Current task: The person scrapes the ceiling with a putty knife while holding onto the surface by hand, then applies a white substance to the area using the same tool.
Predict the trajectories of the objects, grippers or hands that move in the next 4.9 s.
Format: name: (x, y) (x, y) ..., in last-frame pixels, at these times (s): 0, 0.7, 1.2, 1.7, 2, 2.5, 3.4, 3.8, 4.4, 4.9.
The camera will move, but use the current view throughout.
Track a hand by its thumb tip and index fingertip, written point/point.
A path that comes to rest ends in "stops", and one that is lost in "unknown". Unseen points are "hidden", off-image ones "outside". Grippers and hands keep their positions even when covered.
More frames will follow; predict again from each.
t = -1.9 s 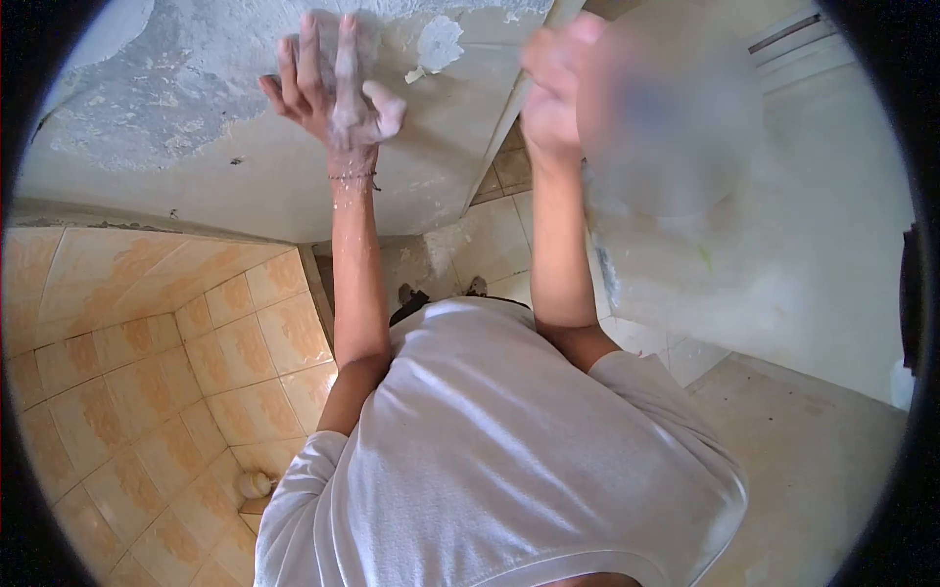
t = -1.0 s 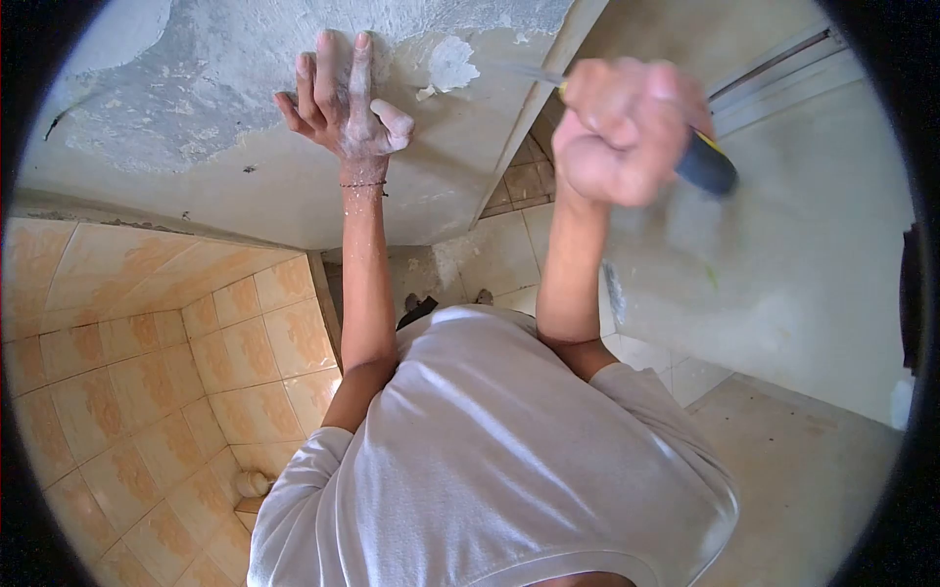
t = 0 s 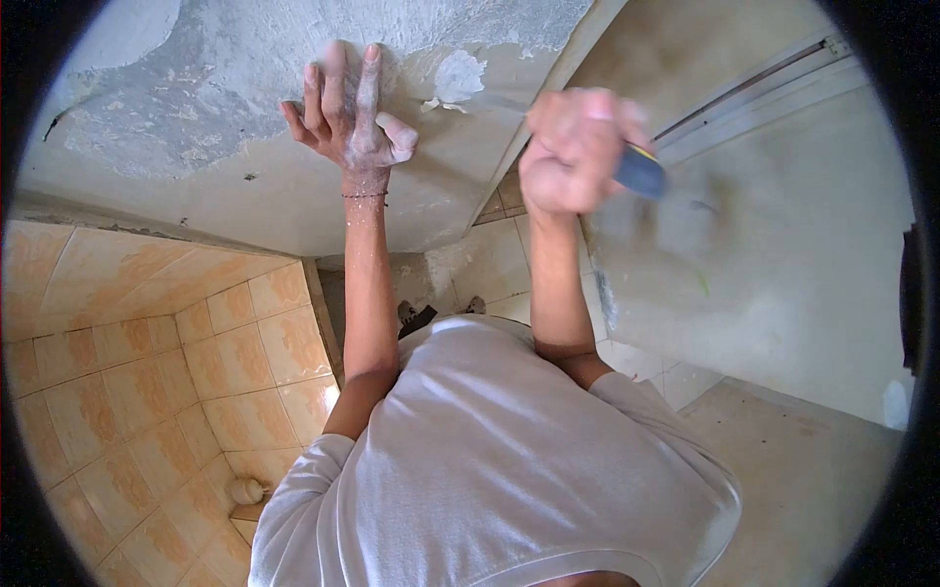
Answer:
putty knife with gray and yellow handle: (585, 141) (554, 149) (567, 140) (563, 124) (574, 125) (640, 166) (646, 158) (645, 160) (562, 132) (615, 157)
right hand: (584, 94)/(588, 142) (545, 111)/(546, 145) (572, 101)/(561, 131) (578, 99)/(573, 116) (583, 93)/(586, 112) (657, 139)/(642, 166) (654, 125)/(647, 134) (662, 129)/(648, 145) (568, 101)/(570, 132) (615, 112)/(598, 146)

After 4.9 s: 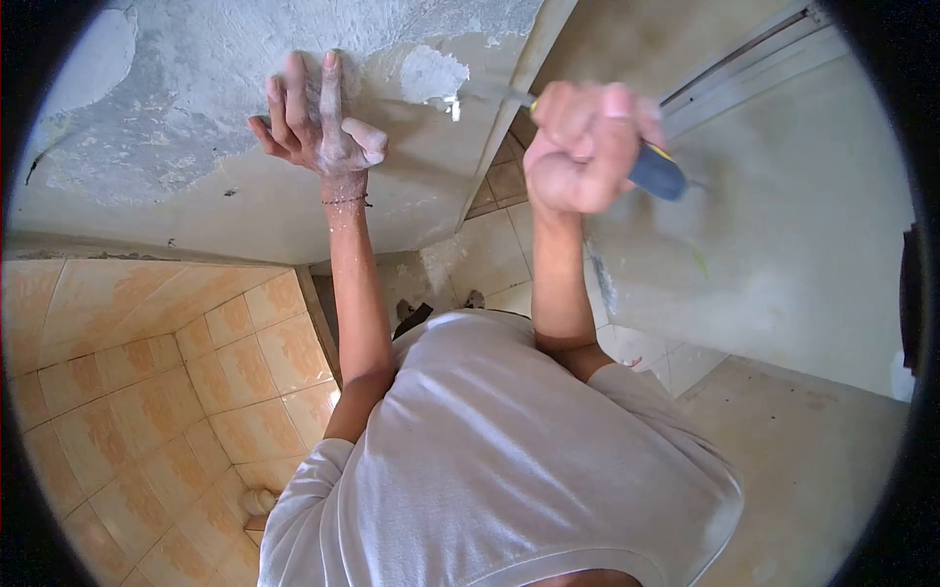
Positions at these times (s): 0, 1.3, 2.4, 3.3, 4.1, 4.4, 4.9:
putty knife with gray and yellow handle: (593, 136) (557, 137) (605, 147) (618, 145) (595, 120) (643, 146) (573, 104)
right hand: (589, 90)/(575, 127) (545, 95)/(540, 135) (600, 94)/(593, 143) (611, 112)/(605, 145) (594, 88)/(604, 129) (637, 103)/(635, 131) (570, 72)/(576, 115)

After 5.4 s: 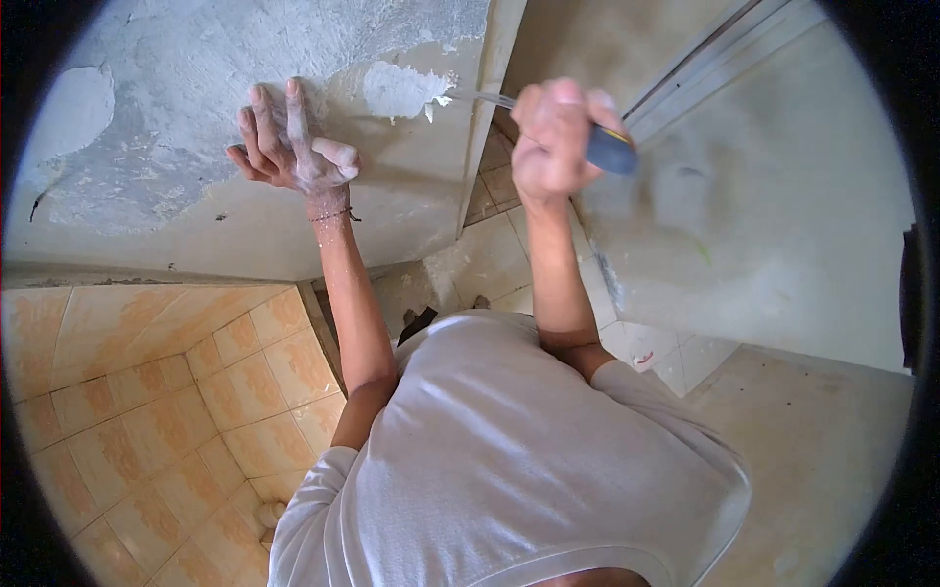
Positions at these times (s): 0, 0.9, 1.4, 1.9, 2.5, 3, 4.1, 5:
putty knife with gray and yellow handle: (561, 125) (599, 130) (527, 103) (573, 131) (544, 119) (587, 142) (579, 132) (576, 127)
right hand: (559, 98)/(569, 123) (585, 83)/(584, 129) (526, 72)/(531, 101) (562, 96)/(573, 132) (543, 87)/(550, 123) (568, 108)/(578, 138) (563, 100)/(569, 144) (501, 99)/(506, 121)

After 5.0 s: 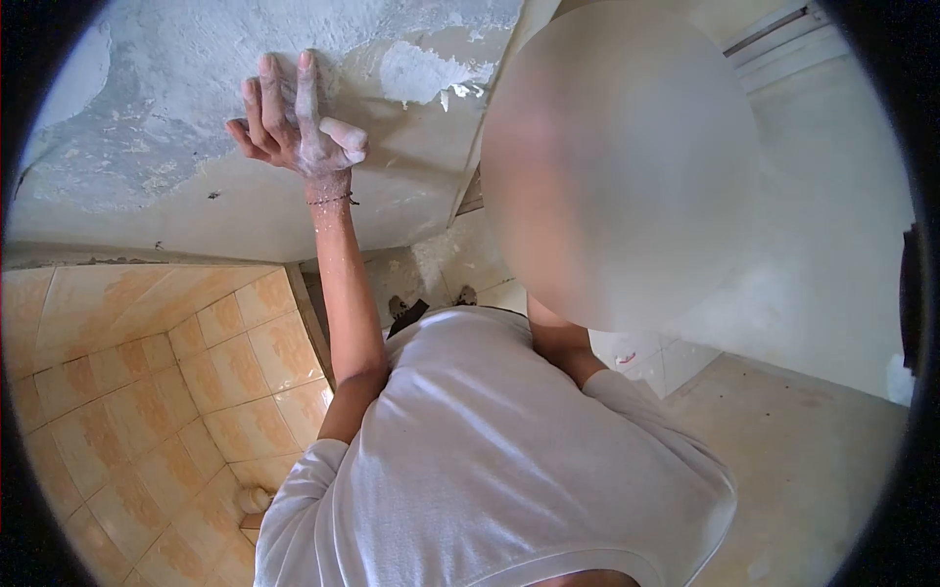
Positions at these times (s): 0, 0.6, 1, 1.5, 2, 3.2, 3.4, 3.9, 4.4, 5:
putty knife with gray and yellow handle: (607, 135) (607, 131) (601, 123) (493, 104) (509, 138) (579, 120) (535, 110) (597, 153) (501, 116) (574, 136)
right hand: (523, 94)/(524, 117) (582, 84)/(591, 105) (581, 61)/(575, 101) (481, 70)/(493, 110) (486, 105)/(498, 143) (551, 86)/(560, 116) (516, 77)/(523, 103) (557, 107)/(565, 130) (486, 93)/(508, 127) (550, 107)/(559, 139)

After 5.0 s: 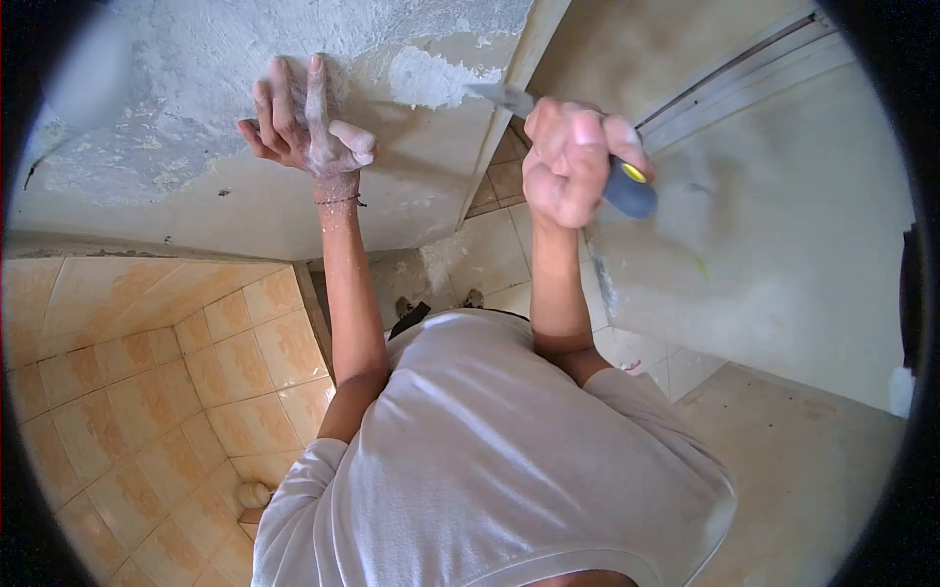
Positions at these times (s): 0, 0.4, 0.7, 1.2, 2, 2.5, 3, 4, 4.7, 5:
putty knife with gray and yellow handle: (576, 142) (577, 144) (567, 142) (521, 124) (561, 146) (548, 122) (575, 144) (563, 133) (540, 129) (527, 135)
right hand: (552, 114)/(561, 146) (543, 120)/(554, 128) (540, 109)/(551, 148) (508, 97)/(524, 133) (548, 115)/(560, 157) (558, 103)/(559, 139) (559, 106)/(560, 148) (546, 100)/(561, 139) (532, 98)/(541, 127) (510, 116)/(524, 146)

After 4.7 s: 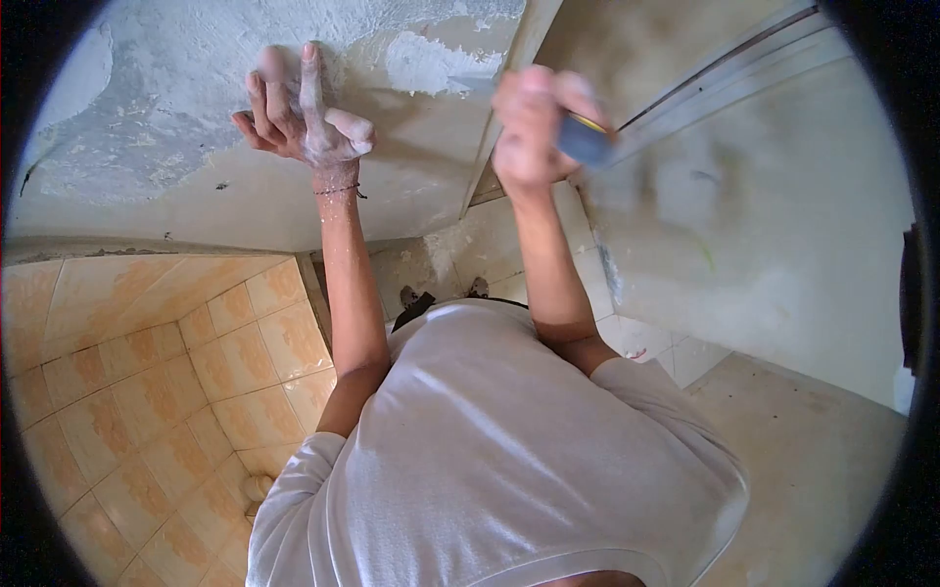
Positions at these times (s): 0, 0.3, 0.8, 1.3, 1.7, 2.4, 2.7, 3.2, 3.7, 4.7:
putty knife with gray and yellow handle: (540, 114) (527, 120) (525, 129) (510, 121) (530, 132) (517, 141) (502, 140) (498, 130) (501, 135) (565, 103)
right hand: (533, 83)/(542, 113) (510, 101)/(524, 132) (506, 101)/(521, 140) (494, 93)/(516, 130) (517, 102)/(537, 147) (476, 107)/(494, 131) (477, 109)/(492, 142) (486, 108)/(498, 138) (477, 107)/(488, 120) (587, 89)/(592, 100)

